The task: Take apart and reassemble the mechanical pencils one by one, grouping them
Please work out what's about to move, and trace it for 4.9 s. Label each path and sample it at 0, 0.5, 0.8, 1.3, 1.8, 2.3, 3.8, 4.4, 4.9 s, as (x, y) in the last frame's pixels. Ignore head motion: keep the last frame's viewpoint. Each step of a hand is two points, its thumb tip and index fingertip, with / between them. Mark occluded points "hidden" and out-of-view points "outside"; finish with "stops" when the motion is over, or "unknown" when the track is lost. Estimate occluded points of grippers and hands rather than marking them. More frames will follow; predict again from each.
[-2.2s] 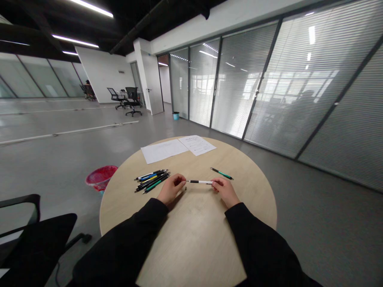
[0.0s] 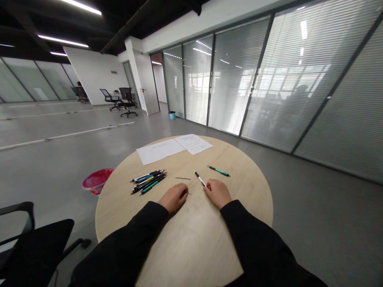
left hand: (186, 194)/(188, 196) (178, 188)/(177, 191) (176, 188)/(174, 191) (176, 187)/(175, 190) (176, 182)/(176, 183) (178, 179)/(179, 182) (177, 179)/(178, 181) (179, 179)/(181, 181) (180, 180)/(180, 176)
right hand: (205, 187)/(207, 189) (208, 188)/(207, 185) (212, 186)/(208, 185) (206, 186)/(206, 190) (211, 183)/(210, 185) (211, 182)/(210, 183) (212, 180)/(208, 180) (210, 181)/(206, 181) (209, 181)/(206, 182)

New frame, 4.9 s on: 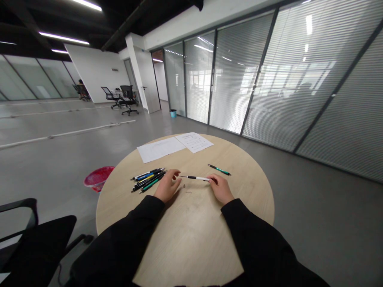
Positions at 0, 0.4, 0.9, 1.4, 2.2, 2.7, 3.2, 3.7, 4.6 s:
left hand: (180, 178)/(181, 174) (180, 178)/(181, 180) (184, 179)/(183, 181) (184, 178)/(183, 181) (184, 179)/(183, 181) (185, 180)/(183, 182) (186, 179)/(183, 182) (189, 190)/(189, 190) (190, 190)/(189, 195)

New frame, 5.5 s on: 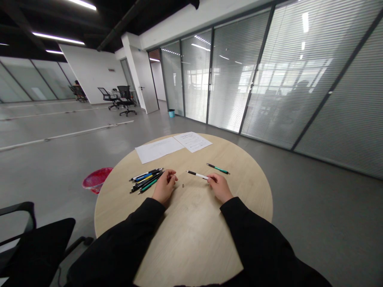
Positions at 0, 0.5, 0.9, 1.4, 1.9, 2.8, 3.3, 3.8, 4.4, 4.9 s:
white mechanical pencil with black grip: (200, 175) (199, 176) (198, 178) (197, 178) stops
small metal cone tip: (183, 186) (183, 186) (183, 186) (183, 186) (183, 186) (183, 186) (183, 186) hidden hidden (180, 178)
left hand: (177, 176)/(176, 174) (177, 176)/(176, 177) (178, 175)/(176, 176) (179, 176)/(178, 177) (182, 178)/(180, 178) (184, 180)/(181, 181) (184, 180)/(181, 182) (185, 184)/(183, 182) (181, 181)/(181, 181) (182, 179)/(180, 179)

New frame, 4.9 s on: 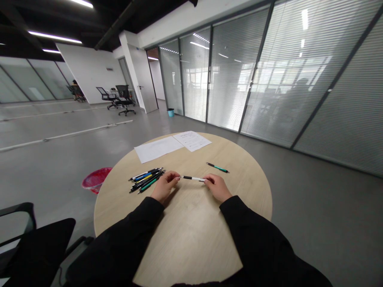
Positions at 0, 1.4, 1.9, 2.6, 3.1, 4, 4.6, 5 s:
left hand: (181, 179)/(180, 178) (183, 180)/(181, 181) (180, 175)/(179, 184) (183, 179)/(180, 182) (183, 179)/(179, 188) (183, 180)/(182, 184) (184, 180)/(181, 183) (183, 179)/(180, 188)

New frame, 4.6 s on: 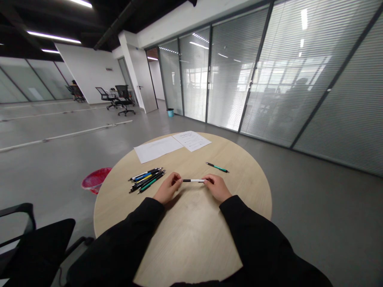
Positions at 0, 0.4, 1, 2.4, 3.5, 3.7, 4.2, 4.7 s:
white mechanical pencil with black grip: (193, 180) (193, 181) (193, 180) (186, 182) (187, 180) stops
left hand: (183, 180)/(181, 183) (183, 179)/(180, 188) (183, 178)/(180, 184) (187, 175)/(185, 178) (188, 176)/(187, 178) (188, 176)/(187, 177) (190, 174)/(187, 176) (189, 173)/(187, 173)
right hand: (205, 181)/(202, 181) (205, 181)/(202, 182) (204, 182)/(201, 182) (188, 201)/(184, 199) (188, 196)/(186, 196) (187, 196)/(185, 196) (190, 195)/(186, 193) (190, 196)/(187, 196)

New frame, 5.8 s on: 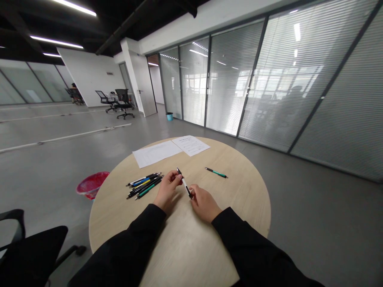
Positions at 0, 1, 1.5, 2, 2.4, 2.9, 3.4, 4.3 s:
white mechanical pencil with black grip: (185, 183) (211, 175) (215, 175) stops
small metal cone tip: (178, 169) (200, 169) (205, 171) stops
left hand: (183, 176)/(182, 177) (182, 185)/(182, 185) (184, 188)/(184, 188) (186, 190)/(185, 191) (186, 190)/(185, 192) (186, 190)/(185, 192) (186, 191)/(185, 192) (178, 186)/(178, 187)
right hand: (194, 201)/(188, 191) (221, 181)/(220, 183) (225, 180)/(225, 181) (225, 179)/(225, 180) stops

